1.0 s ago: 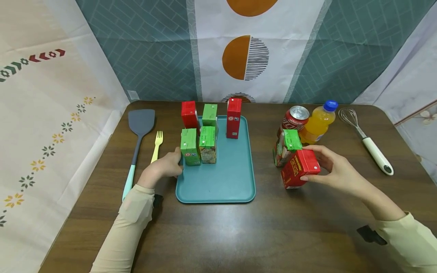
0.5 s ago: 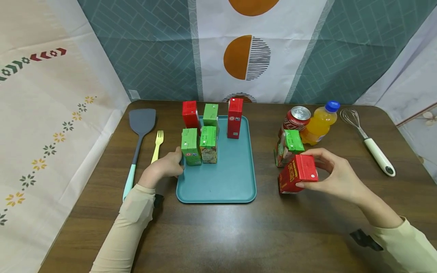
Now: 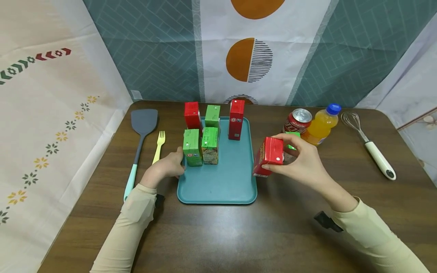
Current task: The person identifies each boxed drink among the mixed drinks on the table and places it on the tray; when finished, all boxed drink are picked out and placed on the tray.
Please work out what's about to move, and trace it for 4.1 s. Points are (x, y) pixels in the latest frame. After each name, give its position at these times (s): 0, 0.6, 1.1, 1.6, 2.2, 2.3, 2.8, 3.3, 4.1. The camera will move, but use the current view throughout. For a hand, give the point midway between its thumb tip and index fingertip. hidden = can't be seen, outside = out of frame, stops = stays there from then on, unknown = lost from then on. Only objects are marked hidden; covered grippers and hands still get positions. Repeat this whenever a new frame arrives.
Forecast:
red drink carton: (269, 156) (243, 138) (234, 140) stops
green-topped juice carton: (290, 148) (290, 148) (290, 148) (290, 148) (290, 148) (290, 148) (290, 150) (289, 149) (225, 172)
right hand: (269, 151) (239, 132) (230, 132) (234, 133) (270, 138) (275, 138) (287, 144) (288, 142) (217, 167)

